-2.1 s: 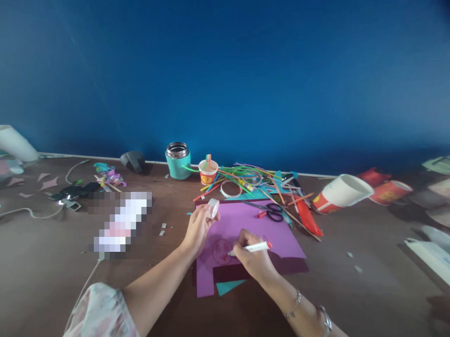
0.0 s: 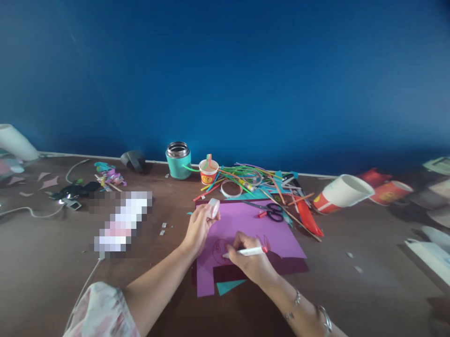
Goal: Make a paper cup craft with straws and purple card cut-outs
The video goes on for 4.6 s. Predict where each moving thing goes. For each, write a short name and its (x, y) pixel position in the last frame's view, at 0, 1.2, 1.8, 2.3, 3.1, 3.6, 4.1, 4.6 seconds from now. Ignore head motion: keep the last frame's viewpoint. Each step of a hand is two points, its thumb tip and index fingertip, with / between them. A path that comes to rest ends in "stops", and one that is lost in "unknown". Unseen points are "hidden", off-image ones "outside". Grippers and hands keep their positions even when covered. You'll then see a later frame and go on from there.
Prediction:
white marker with red end: (249, 252) (257, 245) (263, 239) (263, 239) (263, 239) (272, 234) (286, 228) (278, 229)
left hand: (209, 206)/(213, 210) (209, 205)/(213, 210) (210, 206)/(216, 210) (211, 206)/(215, 210) (220, 210)/(219, 210) (221, 212)/(219, 209) (216, 211)/(216, 208) (214, 209)/(216, 208)
right hand: (228, 247)/(236, 254) (235, 236)/(243, 243) (244, 229)/(249, 235) (243, 229)/(248, 234) (242, 234)/(243, 237) (254, 221)/(256, 234) (270, 216)/(274, 223) (263, 219)/(267, 225)

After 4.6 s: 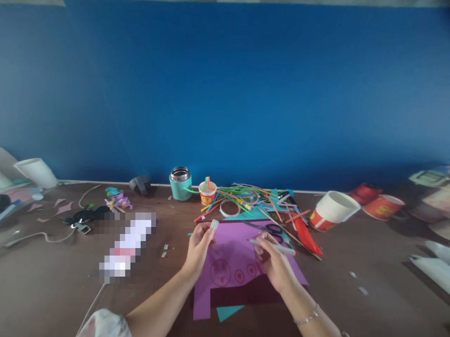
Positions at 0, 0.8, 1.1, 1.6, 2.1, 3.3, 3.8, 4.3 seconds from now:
white marker with red end: (274, 246) (250, 261) (249, 262) (244, 264) (237, 268) (258, 248) (238, 268) (238, 265)
right hand: (258, 237)/(263, 243) (233, 255)/(243, 265) (233, 257)/(242, 265) (227, 257)/(234, 263) (221, 263)/(230, 269) (248, 239)/(252, 250) (222, 265)/(230, 270) (220, 263)/(229, 268)

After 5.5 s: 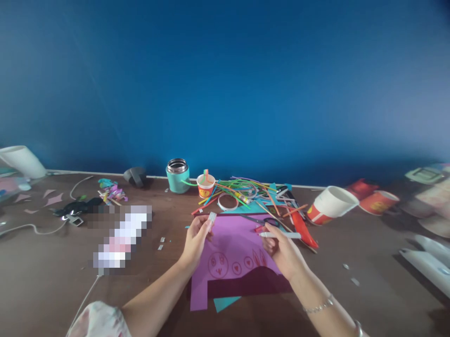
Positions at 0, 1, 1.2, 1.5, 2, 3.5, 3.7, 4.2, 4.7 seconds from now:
white marker with red end: (281, 235) (282, 239) (286, 236) (283, 238) (281, 243) (272, 258) stops
right hand: (265, 224)/(267, 232) (265, 229)/(264, 232) (270, 225)/(268, 229) (269, 226)/(264, 230) (267, 232)/(262, 239) (262, 253)/(250, 245) stops

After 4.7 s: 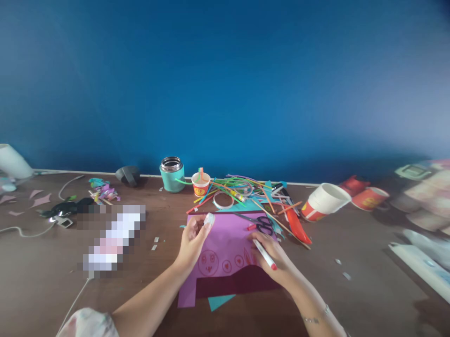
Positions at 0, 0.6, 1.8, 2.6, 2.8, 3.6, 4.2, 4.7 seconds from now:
white marker with red end: (264, 254) (265, 252) (251, 235) (255, 243) (253, 244) (253, 242) (258, 235) (247, 230)
red marker cap: (252, 227) (252, 227) (241, 231) (223, 237) (225, 240) (229, 245) (235, 232) (238, 218)
small clear tape roll: (209, 220) (209, 221) (216, 231) stops
left hand: (212, 222)/(210, 220) (212, 222)/(211, 220) (221, 242)/(221, 224) (224, 240)/(230, 233) (226, 242)/(232, 234) (231, 248)/(233, 244) (228, 246)/(232, 231) (217, 235)/(218, 222)
right hand: (257, 251)/(248, 241) (257, 250)/(249, 241) (246, 238)/(239, 223) (245, 231)/(242, 245) (243, 231)/(239, 246) (242, 233)/(240, 249) (248, 225)/(248, 234) (244, 233)/(237, 222)

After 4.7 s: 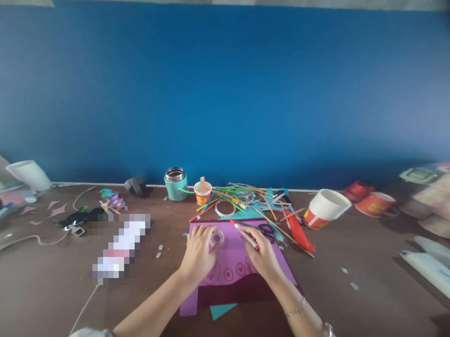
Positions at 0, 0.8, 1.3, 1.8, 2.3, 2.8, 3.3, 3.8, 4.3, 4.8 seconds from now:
white marker with red end: (246, 236) (278, 224) stops
small clear tape roll: (217, 238) (189, 227) (179, 230) (179, 230) (179, 230) (179, 230) hidden hidden hidden hidden
black-handled scissors: (263, 230) (261, 231) (270, 232) (275, 239) (283, 243) (275, 266) (255, 291) (255, 276) (255, 275) (255, 272)
purple card sheet with drawings: (232, 252) (232, 252) (232, 252) (234, 254) (235, 250) (225, 243) (212, 236) stops
left hand: (218, 242)/(219, 230) (188, 230)/(189, 219) (199, 269)/(194, 241) (194, 258)/(196, 238) (207, 261)/(207, 262) (184, 249)/(186, 254) (174, 259)/(177, 263) (177, 266)/(178, 263) (176, 268)/(179, 262) (177, 269)/(179, 264)
right hand: (245, 240)/(238, 230) (267, 237)/(256, 228) (279, 239)/(267, 227) (278, 248)/(272, 236) (281, 248)/(280, 236) (268, 264)/(267, 258) (253, 294)/(246, 297) (248, 271)/(244, 278) (248, 271)/(244, 275) (248, 271)/(246, 281)

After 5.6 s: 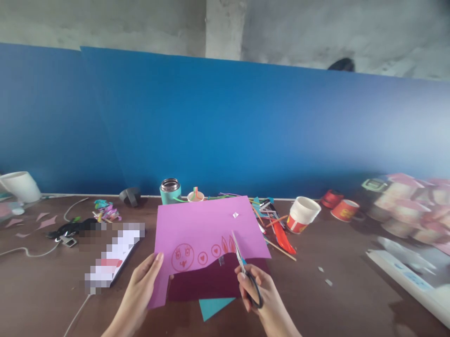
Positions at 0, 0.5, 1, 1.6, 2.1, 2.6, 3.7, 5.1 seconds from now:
black-handled scissors: (243, 269) (231, 276) (229, 270) (236, 271) (237, 266) (240, 266) (238, 259) (235, 264)
purple card sheet with drawings: (206, 231) (200, 231) (194, 231) (199, 225) (206, 223) (210, 223) (218, 229) (225, 240)
right hand: (237, 270)/(236, 275) (224, 280)/(222, 284) (223, 276)/(221, 276) (237, 273)/(229, 283) (235, 269)/(231, 274) (239, 273)/(233, 274) (238, 269)/(233, 270) (231, 276)/(228, 276)

